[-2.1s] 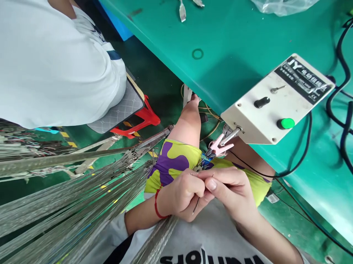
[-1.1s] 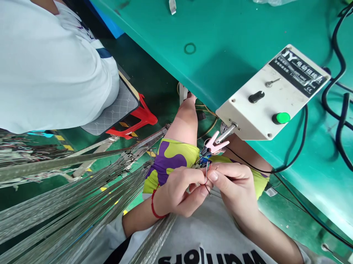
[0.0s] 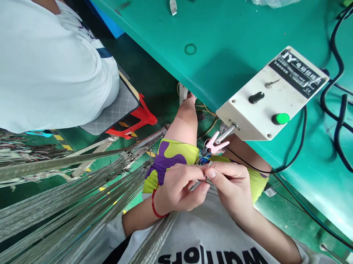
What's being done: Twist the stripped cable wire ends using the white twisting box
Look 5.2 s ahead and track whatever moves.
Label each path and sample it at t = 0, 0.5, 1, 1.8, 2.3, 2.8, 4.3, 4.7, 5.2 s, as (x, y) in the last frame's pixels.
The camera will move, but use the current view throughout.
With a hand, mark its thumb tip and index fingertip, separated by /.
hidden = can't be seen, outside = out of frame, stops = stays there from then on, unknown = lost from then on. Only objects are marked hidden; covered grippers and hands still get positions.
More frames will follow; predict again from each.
bundle of silver braided cables: (160, 237) (160, 237) (160, 237) (155, 220) (158, 206) (170, 203) (199, 208) (187, 202) (178, 202)
silver cable with stripped ends: (199, 183) (194, 173) (182, 171) hidden hidden hidden hidden hidden hidden
left hand: (210, 186)/(205, 182) (202, 178)/(195, 179) (168, 168)/(168, 176) (185, 174)/(181, 176) (200, 152)/(195, 143) unknown
right hand: (202, 169)/(199, 182) (198, 170)/(195, 176) (205, 177)/(189, 175) (186, 187)/(184, 187) (198, 156)/(194, 155) (201, 150)/(199, 153) (219, 173)/(214, 162) (210, 168)/(203, 164) (205, 165)/(201, 158)

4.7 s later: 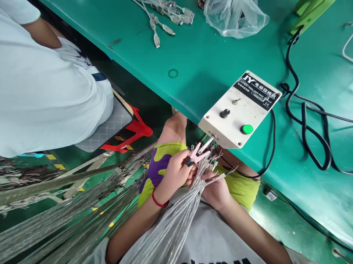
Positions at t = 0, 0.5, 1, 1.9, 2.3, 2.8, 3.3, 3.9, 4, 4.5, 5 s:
bundle of silver braided cables: (179, 214) (171, 215) (176, 214) (168, 251) stops
silver cable with stripped ends: hidden hidden hidden (181, 167) (191, 183) (195, 189) (192, 191) (183, 195) (184, 194) (196, 201) (197, 197)
left hand: (197, 156)/(191, 165) (191, 159)/(191, 154) (194, 171)/(187, 175) (180, 165)/(181, 173) (193, 187)/(191, 190) (194, 190)/(194, 192) (197, 191)/(197, 190) (186, 199)/(190, 196) (187, 198)/(191, 197) (203, 201)/(199, 204) (205, 198)/(201, 201)
right hand: (201, 177)/(195, 173) (197, 174)/(193, 167) (196, 167)/(196, 163) (198, 189)/(193, 194) (193, 178)/(193, 183) (197, 189)/(196, 183) (189, 194)/(196, 193) (213, 186)/(202, 189) (212, 188)/(201, 184) (201, 201)/(192, 200) (204, 199)/(196, 196)

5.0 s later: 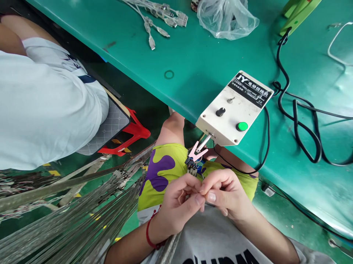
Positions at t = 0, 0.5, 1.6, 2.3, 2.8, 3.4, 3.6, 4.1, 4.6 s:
silver cable with stripped ends: (197, 195) (194, 196) (195, 197) (190, 197) (190, 192) (186, 188) (187, 187) stops
left hand: (205, 196)/(201, 199) (206, 200)/(203, 200) (206, 200)/(202, 202) (203, 199)/(200, 202) (196, 193)/(196, 195) (192, 188)/(193, 192) (191, 187)/(193, 189) stops
right hand: (204, 196)/(197, 194) (210, 195)/(209, 198) (207, 197)/(207, 193) (202, 194)/(210, 196) (196, 191)/(195, 183) (194, 186)/(193, 184) (193, 186)/(192, 183) stops

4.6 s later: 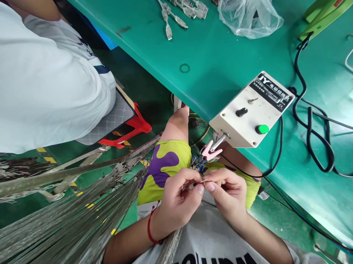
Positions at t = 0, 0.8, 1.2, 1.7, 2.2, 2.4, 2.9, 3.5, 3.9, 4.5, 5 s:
silver cable with stripped ends: (197, 183) (179, 179) (185, 179) (189, 174) (186, 174) (184, 174) (182, 183) (189, 182) (192, 181) (193, 177) (188, 176)
left hand: (203, 185)/(203, 186) (187, 175)/(185, 177) (194, 175)/(189, 178) (198, 170)/(194, 174) (197, 171)/(193, 176) (195, 169)/(191, 175) (190, 176)/(187, 182) (190, 173)/(191, 177) (193, 173)/(195, 178) (194, 171)/(196, 175) (194, 171)/(193, 175)
right hand: (203, 184)/(205, 182) (221, 150)/(198, 145) (224, 142)/(202, 145) (222, 142)/(203, 148) (245, 182)/(229, 185) (291, 161)/(265, 149) (229, 154)/(218, 153) (216, 146)/(199, 144) (221, 141)/(204, 145) (219, 142)/(201, 145) unknown

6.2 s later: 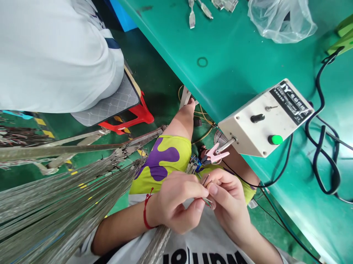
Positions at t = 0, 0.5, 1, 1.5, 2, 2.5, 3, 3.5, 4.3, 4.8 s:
silver cable with stripped ends: (206, 198) (196, 186) (191, 183) (190, 179) (191, 173) (190, 171) (189, 171) (186, 176) (190, 175) (191, 172)
left hand: (205, 199)/(210, 200) (195, 185)/(202, 190) (195, 184)/(195, 183) (192, 178)/(193, 179) (195, 171)/(195, 172) (195, 170)/(195, 172) (195, 170)/(195, 174) (190, 175)/(189, 178) (193, 170)/(194, 175) (195, 168)/(194, 173)
right hand: (206, 183)/(203, 189) (200, 190)/(198, 184) (200, 182)/(198, 181) (222, 158)/(199, 154) (228, 145)/(206, 147) (229, 153)/(202, 157) (238, 164)/(227, 141) (228, 179)/(217, 178) (228, 144)/(206, 147) (225, 144)/(205, 145)

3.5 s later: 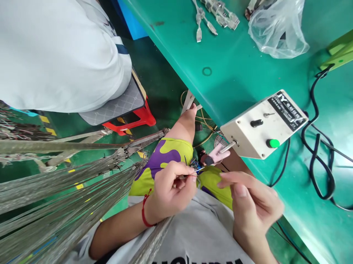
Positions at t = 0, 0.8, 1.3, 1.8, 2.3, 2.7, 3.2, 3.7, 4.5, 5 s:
silver cable with stripped ends: (189, 175) (193, 174) (194, 171) (193, 170) (192, 180) (201, 189) (203, 190) (203, 190) (201, 186) (194, 177)
left hand: (194, 174)/(192, 176) (196, 170)/(197, 173) (198, 167)/(198, 172) (198, 168)/(195, 173) (196, 177)/(195, 180) (203, 185)/(206, 191) (204, 186)/(207, 194) (204, 188)/(205, 194) (202, 184)/(203, 190) (196, 175)/(200, 176)
right hand: (229, 178)/(218, 178) (230, 145)/(209, 148) (228, 145)/(208, 146) (314, 195)/(278, 153) (260, 183)/(245, 174) (205, 184)/(204, 182) (210, 181)/(207, 184) (214, 183)/(217, 192) (208, 183)/(206, 187) (229, 149)/(208, 144)

